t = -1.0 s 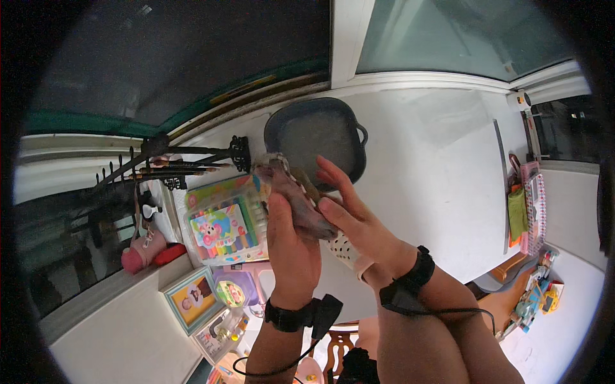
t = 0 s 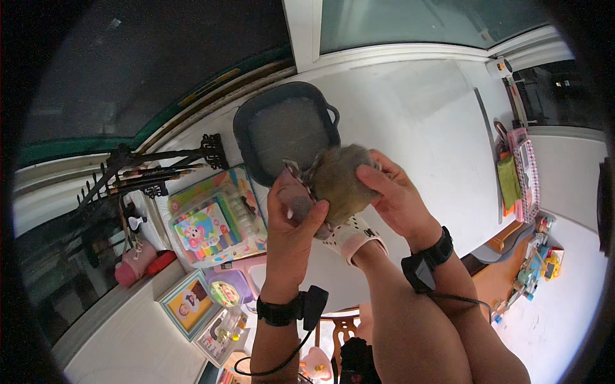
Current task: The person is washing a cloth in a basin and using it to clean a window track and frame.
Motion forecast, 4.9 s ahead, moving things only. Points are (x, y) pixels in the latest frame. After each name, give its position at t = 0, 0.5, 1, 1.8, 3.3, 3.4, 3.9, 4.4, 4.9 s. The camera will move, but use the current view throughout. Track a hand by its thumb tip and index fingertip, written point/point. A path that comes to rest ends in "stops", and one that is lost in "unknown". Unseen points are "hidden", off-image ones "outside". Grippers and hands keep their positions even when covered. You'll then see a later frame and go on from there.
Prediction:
gray-brown cleaning cloth: (332, 185) (359, 190) (342, 186) (355, 192) (354, 101) (353, 104) (384, 186) (369, 147) (415, 240)
left hand: (312, 200)/(292, 172) (305, 203)/(319, 186) (294, 207)/(285, 183) (279, 201)/(292, 192) (325, 240)/(339, 229) (320, 243)/(334, 230) unknown
right hand: (362, 169)/(343, 162) (398, 175)/(376, 155) (406, 156)/(398, 155) (429, 172)/(419, 166) (355, 111)/(345, 96) (354, 117)/(342, 102) (387, 202)/(375, 192) (372, 157)/(363, 138) (414, 223)/(425, 208)

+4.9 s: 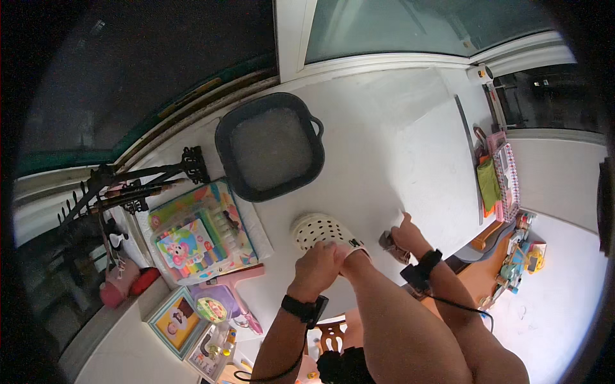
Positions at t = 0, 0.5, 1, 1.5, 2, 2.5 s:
gray-brown cleaning cloth: (393, 246) (386, 242) (392, 234) (387, 238) (362, 190) (345, 174)
left hand: (339, 253)/(330, 250) (338, 255)/(331, 252) (335, 253)/(327, 251) (338, 245)/(326, 233) (341, 246)/(325, 232) (273, 239)/(266, 232)
right hand: (391, 230)/(402, 214) (392, 229)/(405, 212) (400, 222)/(412, 211) (391, 221)/(400, 207) (365, 193)/(366, 176) (370, 207)/(367, 194)

